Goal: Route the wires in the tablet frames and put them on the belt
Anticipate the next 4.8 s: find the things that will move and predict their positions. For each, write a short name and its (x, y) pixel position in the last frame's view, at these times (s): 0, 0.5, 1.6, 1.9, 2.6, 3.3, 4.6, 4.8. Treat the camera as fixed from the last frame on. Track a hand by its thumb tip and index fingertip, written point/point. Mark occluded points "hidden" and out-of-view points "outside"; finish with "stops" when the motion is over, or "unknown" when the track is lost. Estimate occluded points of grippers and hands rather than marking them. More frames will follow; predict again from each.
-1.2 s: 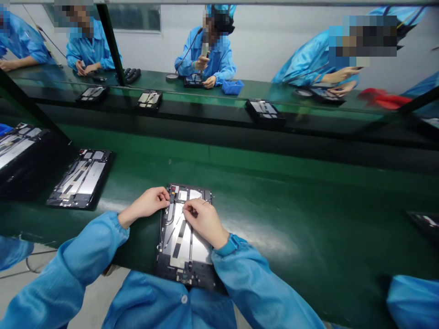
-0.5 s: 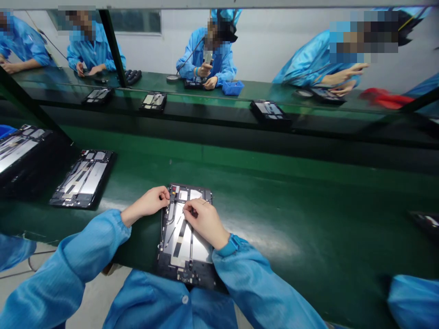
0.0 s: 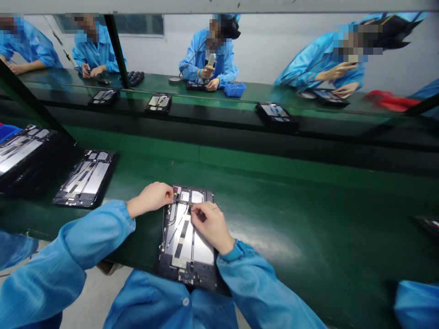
left hand: (170, 198)/(171, 202) (173, 197)/(173, 203) (175, 204)/(174, 203) (184, 216)/(182, 208) (202, 210)/(202, 209) (206, 206)/(207, 210) (203, 202)/(201, 205) (203, 202)/(202, 205)
right hand: (196, 212)/(192, 211) (199, 213)/(193, 211) (203, 203)/(199, 201) (206, 212)/(201, 211) (214, 211)/(216, 208) (218, 212)/(221, 210) (210, 207)/(211, 202) (211, 207)/(210, 202)

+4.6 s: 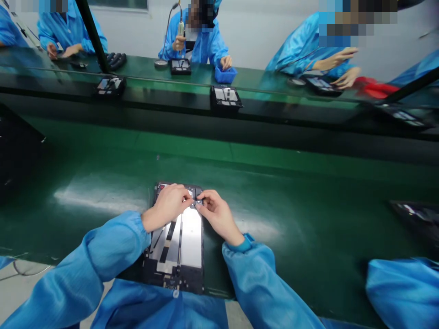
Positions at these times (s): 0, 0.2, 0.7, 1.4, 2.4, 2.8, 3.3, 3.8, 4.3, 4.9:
thin black wire: hidden hidden hidden hidden (154, 229) (156, 227) (151, 226) (153, 224) (154, 222) (155, 216)
left hand: (190, 199)/(188, 202) (190, 199)/(189, 202) (193, 200)/(191, 203) (190, 199)/(189, 203) (145, 237)/(151, 235) (144, 233)/(143, 208) (151, 238)/(147, 227) (150, 233)/(145, 226) (153, 223)/(146, 220) (151, 220)/(146, 213)
right hand: (197, 204)/(198, 199) (198, 204)/(197, 199) (197, 204)/(197, 199) (198, 204)/(197, 198) (156, 246)/(152, 241) (165, 235)/(160, 238) (157, 219)/(154, 224) (156, 216)/(155, 219) (156, 215)/(155, 217) (157, 201)/(155, 202)

